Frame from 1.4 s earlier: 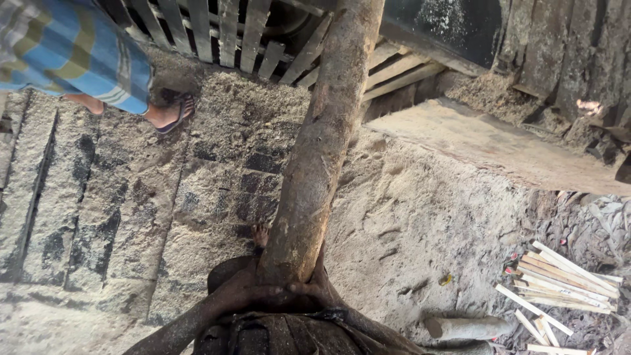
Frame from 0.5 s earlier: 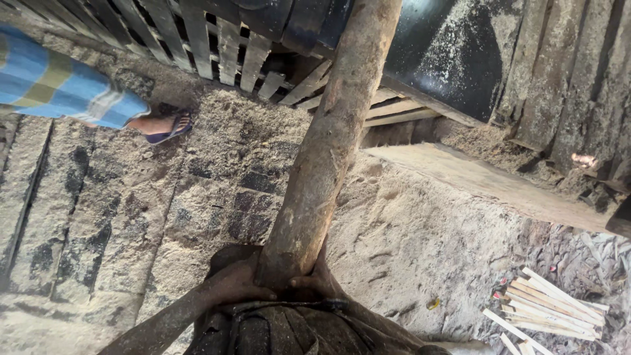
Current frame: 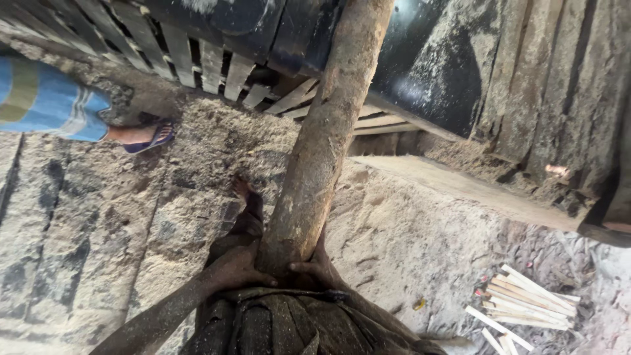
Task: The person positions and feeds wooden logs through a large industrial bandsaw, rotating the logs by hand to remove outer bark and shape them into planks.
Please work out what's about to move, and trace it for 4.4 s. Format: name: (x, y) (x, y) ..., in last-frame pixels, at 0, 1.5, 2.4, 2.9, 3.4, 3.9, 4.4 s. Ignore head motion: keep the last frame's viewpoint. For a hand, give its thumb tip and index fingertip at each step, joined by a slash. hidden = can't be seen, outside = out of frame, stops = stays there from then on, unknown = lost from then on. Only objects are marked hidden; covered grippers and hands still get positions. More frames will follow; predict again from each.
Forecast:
pale brown log: (327, 138) outside outside outside outside (400, 73) (332, 121)
long flat dark guide bar: (301, 35) (301, 35) (298, 14) (313, 72) (289, 40) (268, 39) (268, 39)
left hand: (275, 286)/(256, 241) (332, 93)/(330, 73) (293, 46)/(290, 50) (293, 145)/(278, 138) (293, 100)/(272, 90) (327, 138)/(319, 142) (311, 187)/(311, 179)
right hand: (290, 267)/(322, 223) (370, 60)/(381, 42) outside (320, 97)/(329, 72) (296, 56)/(311, 1) (387, 75)/(422, 60) (319, 148)/(348, 138)

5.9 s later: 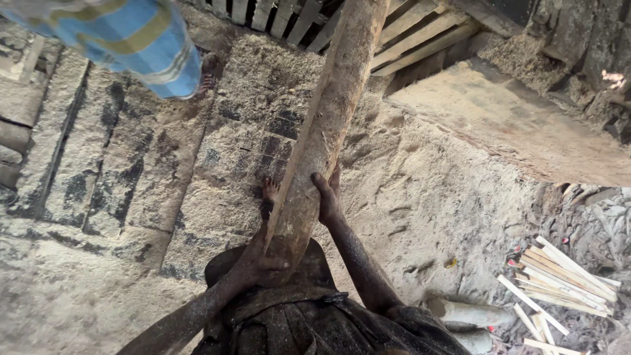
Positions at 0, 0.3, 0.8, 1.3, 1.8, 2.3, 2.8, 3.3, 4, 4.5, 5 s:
pale brown log: (328, 133) (328, 135) (331, 115) (340, 82) (337, 71) (335, 67) (344, 52) (349, 16) outside outside outside
left hand: (286, 267)/(276, 217) (284, 275)/(274, 219) (290, 256)/(280, 201) (297, 224)/(287, 176) (301, 208)/(294, 163) (301, 205)/(293, 152) (308, 189)/(300, 145) (310, 160)/(298, 110) (310, 79)/(305, 45) outside (380, 69)/(366, 44)
right hand: (316, 177)/(331, 157) (315, 183)/(340, 168) (319, 166)/(342, 152) (327, 132)/(351, 124) (332, 117)/(350, 103) (329, 190)/(320, 182) (322, 188)/(317, 183) (330, 150)/(325, 152) (346, 63)/(342, 69) (320, 36)/(318, 34) (458, 147)/(462, 138)

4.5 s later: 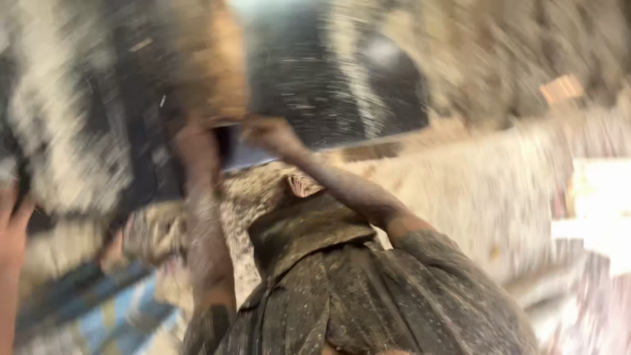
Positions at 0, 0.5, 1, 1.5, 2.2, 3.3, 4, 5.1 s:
dark log with lichen-speckled bark: hidden hidden hidden hidden (442, 81) (295, 183) (322, 175) (279, 295)
left hand: (205, 116)/(209, 113) (311, 131)/(288, 117) (446, 146)/(444, 125) (462, 92)/(446, 78) (422, 88)/(416, 98) (293, 253)/(265, 220) (322, 219)/(329, 211) outside
right hand: (246, 137)/(244, 134) (416, 145)/(414, 134) (629, 101)/(613, 103) unknown

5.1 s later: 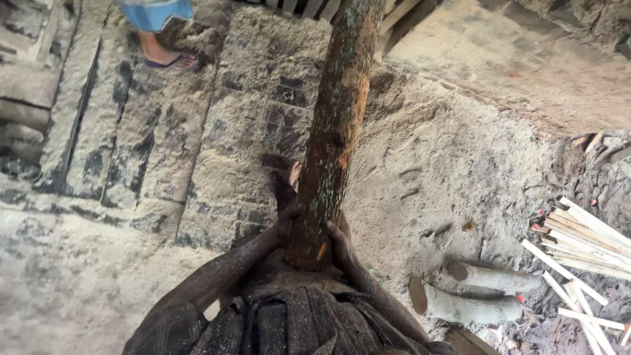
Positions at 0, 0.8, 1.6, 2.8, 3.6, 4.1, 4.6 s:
dark log with lichen-speckled bark: (337, 128) (330, 149) (347, 146) (438, 11) outside outside outside
left hand: (301, 207)/(317, 209) (289, 232)/(307, 229) (305, 230)/(320, 229) (385, 98)/(393, 107) (448, 0)/(453, 13) outside outside
right hand: (327, 225)/(325, 206) (310, 255)/(317, 226) (329, 250)/(334, 222) (427, 93)/(422, 85) outside outside outside

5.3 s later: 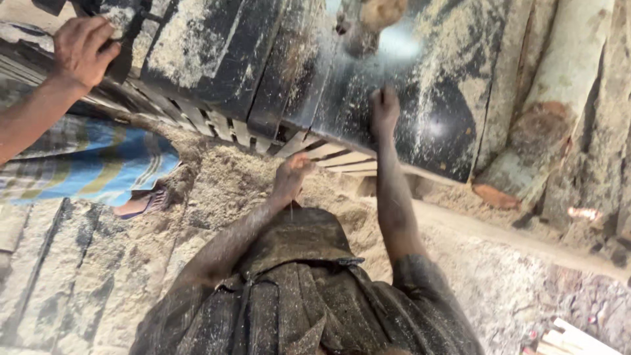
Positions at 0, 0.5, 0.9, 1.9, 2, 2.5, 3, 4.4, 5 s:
dark log with lichen-speckled bark: (380, 14) (380, 14) (380, 14) (215, 295) (194, 325) outside outside (274, 197) (312, 128)
left hand: (313, 164)/(307, 155) (297, 235)/(297, 224) (289, 233)/(291, 223) outside outside outside outside (237, 325)/(249, 303) (290, 233)/(295, 219)
right hand: (376, 91)/(377, 96) (382, 204)/(371, 199) (423, 221)/(409, 206) outside outside outside outside (267, 339)/(272, 290) (309, 233)/(310, 205)

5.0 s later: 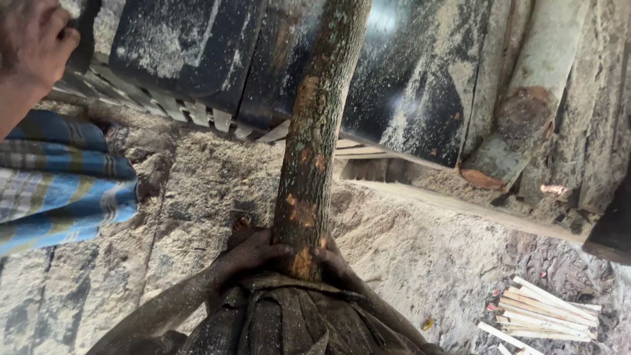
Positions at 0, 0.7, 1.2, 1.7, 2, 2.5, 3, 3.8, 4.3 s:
dark log with lichen-speckled bark: (314, 136) (350, 44) outside outside outside outside (362, 149) (262, 253) (238, 262)
left hand: (292, 251)/(296, 232) (326, 135)/(319, 119) (342, 35)/(327, 33) (319, 94)/(296, 53) (304, 160)/(278, 125) (285, 248)/(279, 221) (304, 244)/(304, 226) outside outside
right hand: (312, 254)/(312, 217) (339, 138)/(361, 107) (361, 36)/(379, 25) (340, 48)/(363, 35) (359, 116)/(386, 105) (440, 145)/(441, 141) (366, 217)/(365, 192) outside/(274, 336) outside/(248, 348)

